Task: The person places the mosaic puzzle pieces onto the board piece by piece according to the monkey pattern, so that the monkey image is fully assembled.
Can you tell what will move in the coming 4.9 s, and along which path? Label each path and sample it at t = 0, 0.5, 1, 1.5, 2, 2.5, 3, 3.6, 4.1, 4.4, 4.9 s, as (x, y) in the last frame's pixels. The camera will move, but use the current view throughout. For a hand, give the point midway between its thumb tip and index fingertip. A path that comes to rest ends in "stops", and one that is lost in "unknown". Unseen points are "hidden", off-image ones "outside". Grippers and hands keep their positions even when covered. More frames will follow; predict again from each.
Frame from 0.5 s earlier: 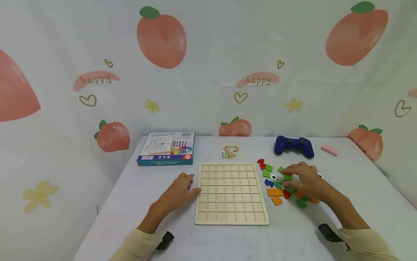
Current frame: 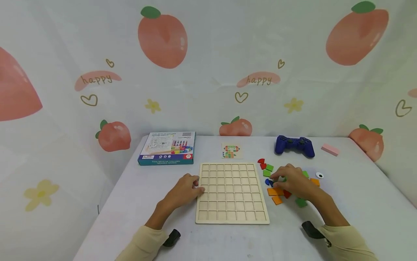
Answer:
blue semicircle tile: (271, 183) (271, 183) (270, 181) (259, 179) (251, 179) stops
right hand: (270, 184) (268, 186) (267, 185) (256, 182) (248, 183) (248, 182) (250, 181) (279, 172) (288, 175) (281, 185) (277, 192)

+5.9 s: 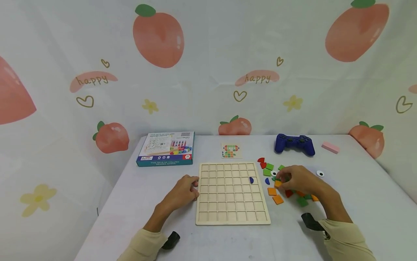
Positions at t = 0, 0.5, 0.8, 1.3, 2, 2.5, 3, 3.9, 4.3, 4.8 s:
orange square tile: (278, 184) (263, 180) (255, 180) (245, 180) stops
right hand: (276, 186) (260, 183) (252, 181) (243, 182) (245, 179) (265, 165) (264, 163) (260, 159) (259, 159) (257, 160)

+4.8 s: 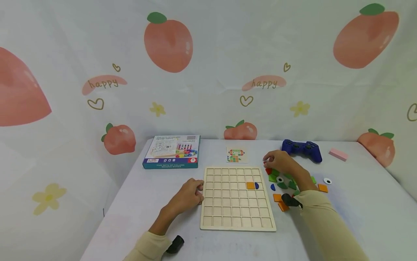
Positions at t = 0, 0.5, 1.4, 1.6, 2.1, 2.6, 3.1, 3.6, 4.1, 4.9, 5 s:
red quarter-circle tile: (267, 165) (267, 164) (254, 172) (250, 173) (248, 176) stops
right hand: (263, 165) (264, 165) (249, 177) (245, 178) (244, 180) (244, 181) (252, 175) (262, 173) (267, 173) stops

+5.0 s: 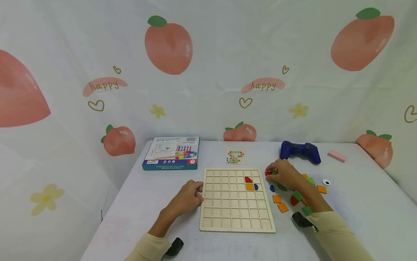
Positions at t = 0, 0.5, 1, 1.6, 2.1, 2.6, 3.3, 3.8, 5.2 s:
red quarter-circle tile: (268, 173) (264, 181) (256, 188) (251, 192) stops
right hand: (264, 177) (260, 185) (252, 192) (247, 197) (247, 197) (244, 198) (248, 196) (255, 189) (297, 196)

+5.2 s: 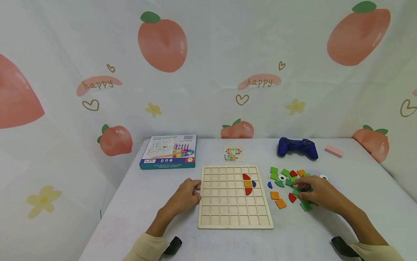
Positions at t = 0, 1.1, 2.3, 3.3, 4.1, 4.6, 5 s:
green square tile: (296, 192) (277, 185) (241, 189) stops
right hand: (294, 193) (275, 189) (239, 191) (238, 193) (270, 179) (279, 179) (279, 179)

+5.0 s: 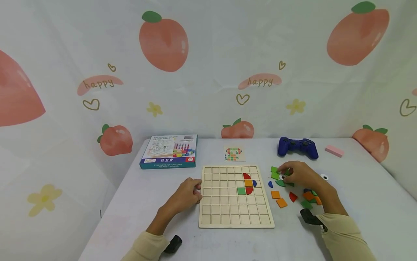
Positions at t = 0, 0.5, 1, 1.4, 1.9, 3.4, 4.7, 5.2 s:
round white eye tile: (283, 177) (281, 177) (272, 177) (264, 177) (252, 181) (239, 183) stops
right hand: (280, 178) (279, 178) (269, 179) (261, 179) (248, 183) (237, 184) (279, 168) (282, 171)

